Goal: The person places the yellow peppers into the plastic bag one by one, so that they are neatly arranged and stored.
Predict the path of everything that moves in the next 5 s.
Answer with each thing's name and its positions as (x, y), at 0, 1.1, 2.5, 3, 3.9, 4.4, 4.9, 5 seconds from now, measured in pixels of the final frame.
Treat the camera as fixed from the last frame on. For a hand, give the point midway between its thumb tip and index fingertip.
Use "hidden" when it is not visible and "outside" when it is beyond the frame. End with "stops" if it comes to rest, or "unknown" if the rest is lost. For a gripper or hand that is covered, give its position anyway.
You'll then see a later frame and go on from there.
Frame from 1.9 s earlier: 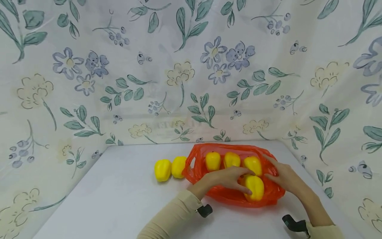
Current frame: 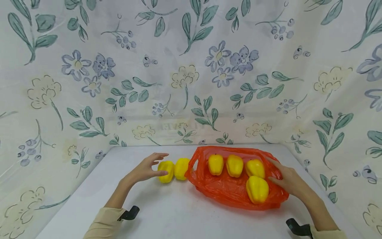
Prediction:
yellow bell pepper: (166, 171) (166, 172) (163, 170) (159, 162) (175, 156) (192, 156) (208, 162) (211, 164)
left hand: (165, 164) (163, 170) (159, 168) (155, 162) (172, 157) (188, 156) (205, 162) (208, 164)

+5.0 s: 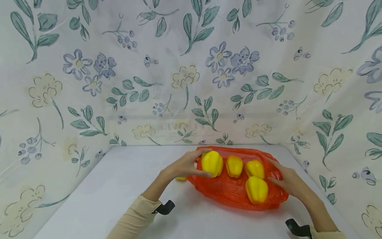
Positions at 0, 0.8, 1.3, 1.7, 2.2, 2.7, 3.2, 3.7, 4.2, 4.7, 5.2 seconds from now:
yellow bell pepper: (211, 164) (229, 179) (236, 185) stops
yellow bell pepper: (181, 178) (181, 178) (181, 178) (181, 178) (181, 178) (181, 178) (181, 178) (181, 178) (186, 169) (186, 167) (184, 163)
left hand: (208, 164) (227, 178) (234, 183) (235, 184) (211, 169) (180, 160) (176, 166) (178, 170) (179, 169) (179, 169) (177, 165)

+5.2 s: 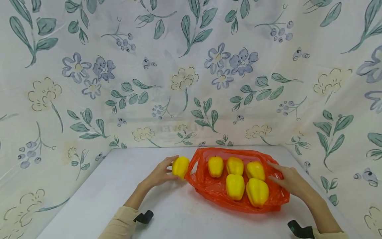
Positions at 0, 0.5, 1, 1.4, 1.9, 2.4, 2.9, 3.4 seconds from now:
yellow bell pepper: (180, 167) (179, 157) (186, 153) (198, 159) (209, 170) (212, 178) (213, 181) (213, 183)
left hand: (176, 167) (174, 157) (181, 153) (194, 159) (205, 170) (208, 178) (210, 180) (210, 182)

